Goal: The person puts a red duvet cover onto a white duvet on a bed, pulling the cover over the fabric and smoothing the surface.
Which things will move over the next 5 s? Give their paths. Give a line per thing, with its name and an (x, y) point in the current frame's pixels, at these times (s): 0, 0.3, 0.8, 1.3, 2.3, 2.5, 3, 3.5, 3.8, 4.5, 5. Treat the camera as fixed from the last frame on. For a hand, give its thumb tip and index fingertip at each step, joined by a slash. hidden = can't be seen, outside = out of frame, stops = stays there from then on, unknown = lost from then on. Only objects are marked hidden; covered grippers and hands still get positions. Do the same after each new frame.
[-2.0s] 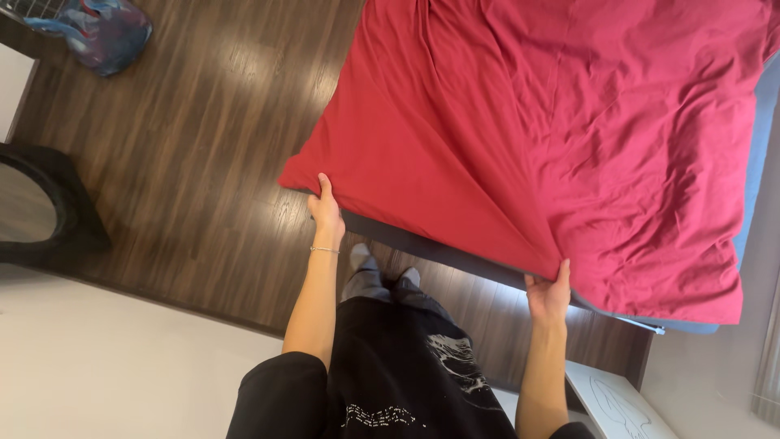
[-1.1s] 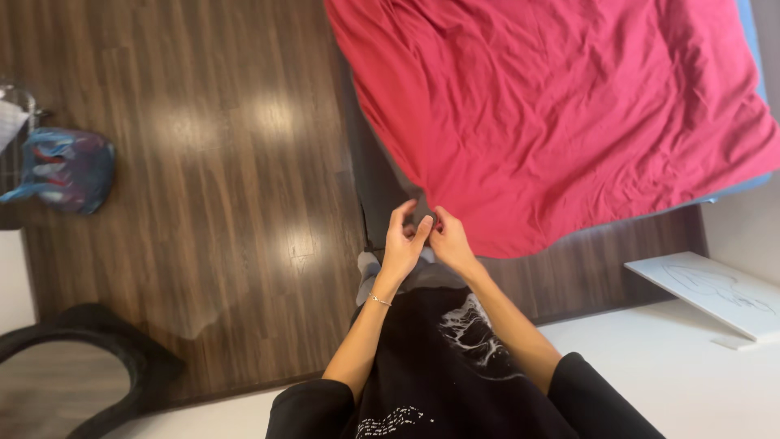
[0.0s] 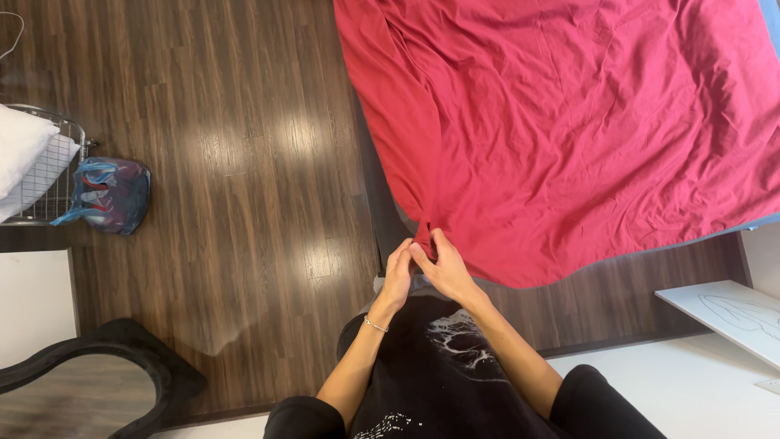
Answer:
red duvet cover: (561, 122) (565, 121) (514, 102) (478, 83) (463, 75) (454, 85) (446, 68) (449, 71) (453, 74) (448, 66) (469, 59)
left hand: (410, 248)/(421, 250) (419, 223)/(426, 242) (414, 173)/(414, 181) (402, 149)/(405, 165) (388, 144)/(393, 160) (386, 137)/(389, 152) (376, 128)/(377, 140) (398, 188)/(398, 200) (388, 188)/(388, 206) (393, 200)/(394, 215) (392, 208)/(392, 218)
right hand: (415, 247)/(428, 248) (436, 230)/(438, 242) (402, 215)/(424, 216) (387, 227)/(408, 222) (411, 242)/(420, 240) (415, 240)/(420, 244) (381, 221)/(398, 224) (377, 225)/(393, 235) (383, 235)/(396, 239) (387, 247)/(399, 227) (413, 248)/(401, 241)

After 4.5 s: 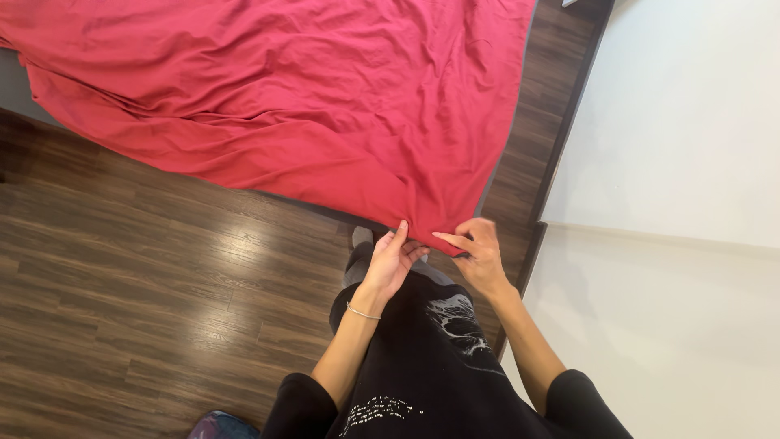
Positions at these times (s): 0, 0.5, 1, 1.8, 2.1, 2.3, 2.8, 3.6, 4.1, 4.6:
red duvet cover: (299, 98) (300, 70) (305, 80) (283, 72) (230, 29) (225, 16) (293, 90) (241, 70) (228, 56) (227, 66)
left hand: (402, 222)/(415, 227) (408, 227)/(415, 230) (380, 211)/(390, 225) (385, 194)/(386, 200) (365, 118)/(374, 128) (352, 149)/(364, 157) (395, 219)/(394, 228) (258, 177)/(283, 166) (263, 147)/(282, 150) (267, 157)/(277, 171)
right hand: (447, 252)/(439, 233) (455, 226)/(440, 232) (452, 216)/(435, 224) (441, 192)/(437, 205) (470, 129)/(455, 148) (458, 154)/(437, 155) (411, 215)/(391, 213) (387, 159)/(403, 147) (379, 128)/(394, 123) (382, 134)/(393, 129)

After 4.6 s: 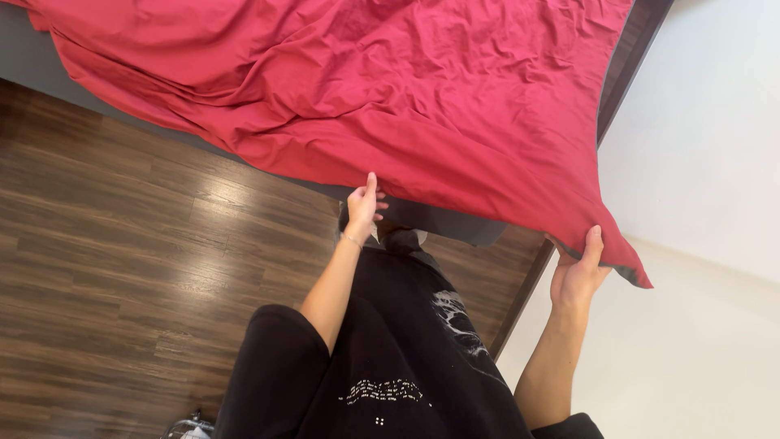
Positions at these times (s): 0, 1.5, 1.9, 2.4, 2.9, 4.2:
red duvet cover: (366, 91) (361, 77) (356, 70) (347, 35) (346, 5) (374, 54)
left hand: (373, 178)/(379, 191) (367, 170)/(361, 176) (367, 159)/(369, 169) (342, 119)/(343, 141) (327, 120)/(337, 124) (325, 154)/(334, 174)
right hand: (597, 228)/(595, 215) (571, 242)/(578, 227) (573, 247)/(580, 231) (579, 239)/(573, 230) (595, 263)/(590, 251) (576, 244)/(564, 242)

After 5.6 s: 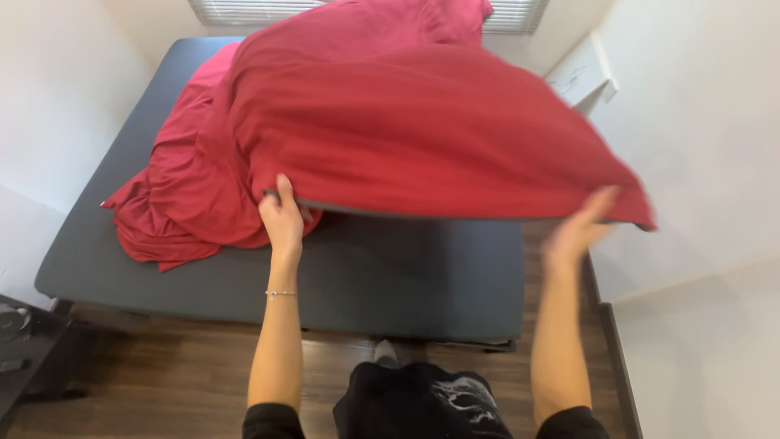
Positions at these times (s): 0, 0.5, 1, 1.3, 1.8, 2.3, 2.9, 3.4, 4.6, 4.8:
red duvet cover: (353, 128) (352, 205) (345, 225) (333, 213) (326, 205) (332, 199) (351, 204) (350, 206) (336, 204) (332, 203)
left hand: (280, 181)/(292, 208) (346, 283)/(352, 305) (376, 314)/(389, 327) (376, 309)/(386, 309) (358, 289)/(369, 282) (334, 268)/(345, 259) (328, 272)/(333, 271) (340, 294)/(339, 299) (303, 286)/(299, 284) (314, 273)/(311, 270)
right hand: (615, 204)/(605, 194) (591, 291)/(568, 283) (432, 304)/(420, 306) (418, 285)/(417, 290) (418, 231)/(414, 232) (430, 223)/(430, 228) (469, 261)/(481, 268) (353, 280)/(355, 272) (335, 274)/(340, 282) (335, 272)/(336, 280)

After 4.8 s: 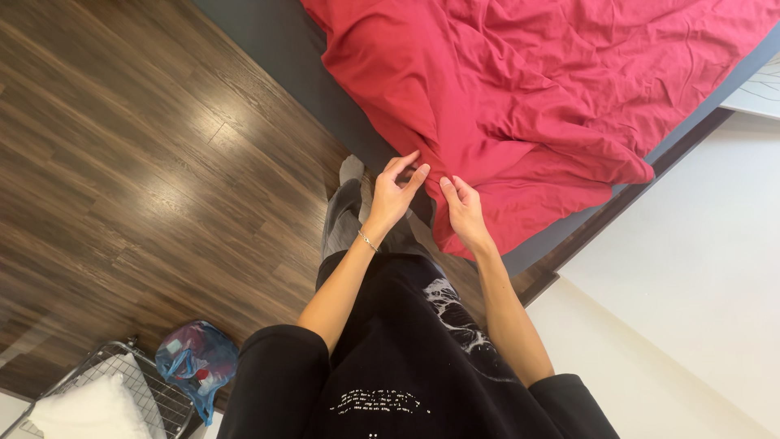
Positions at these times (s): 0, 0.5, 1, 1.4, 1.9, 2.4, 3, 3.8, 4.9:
red duvet cover: (524, 91) (527, 91) (524, 99) (527, 99) (528, 99) (529, 99) (531, 96) (521, 83) (471, 102)
left hand: (425, 169)/(420, 152) (414, 156)/(413, 155) (364, 182)/(368, 177) (422, 190)/(428, 189) (435, 195)/(435, 196) (422, 193)/(427, 195) (425, 190)/(429, 193) (417, 180)/(418, 181) (357, 178)/(351, 157)
right hand: (445, 180)/(438, 188) (457, 175)/(446, 174) (453, 171)/(452, 184) (446, 173)/(448, 188) (449, 172)/(449, 188) (466, 153)/(467, 170) (444, 182)/(443, 193) (469, 149)/(463, 147) (448, 144)/(440, 140)

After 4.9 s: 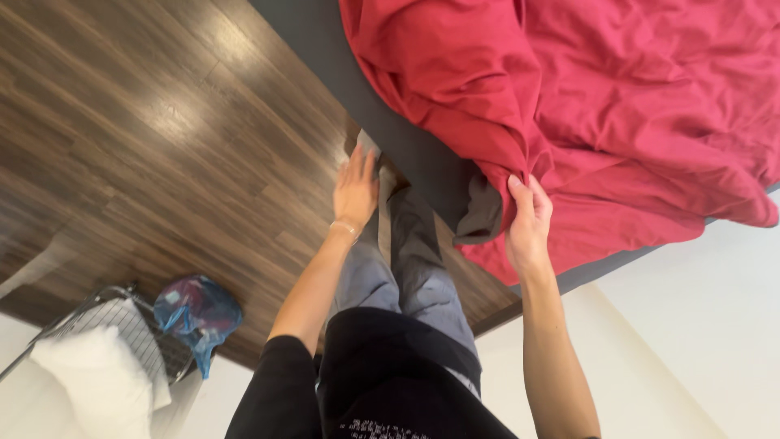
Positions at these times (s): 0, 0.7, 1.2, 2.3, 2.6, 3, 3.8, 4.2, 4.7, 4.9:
red duvet cover: (573, 116) (609, 120) (614, 125) (609, 124) (611, 124) (615, 126) (641, 98) (682, 98) (700, 121) (707, 112)
left hand: (375, 179)/(370, 149) (469, 204)/(473, 198) (458, 206)/(461, 208) (439, 224)/(441, 227) (444, 226)/(446, 219) (437, 230)/(438, 232) (444, 182)/(433, 173) (480, 258)/(476, 251) (486, 286)/(476, 276) (468, 272)/(469, 261)
right hand: (518, 177)/(506, 165) (482, 190)/(484, 210) (498, 191)/(481, 212) (506, 184)/(476, 193) (474, 200)/(463, 196) (492, 193)/(480, 197) (510, 215)/(481, 205) (511, 217)/(499, 221) (509, 222)/(500, 238) (506, 224)/(496, 238)

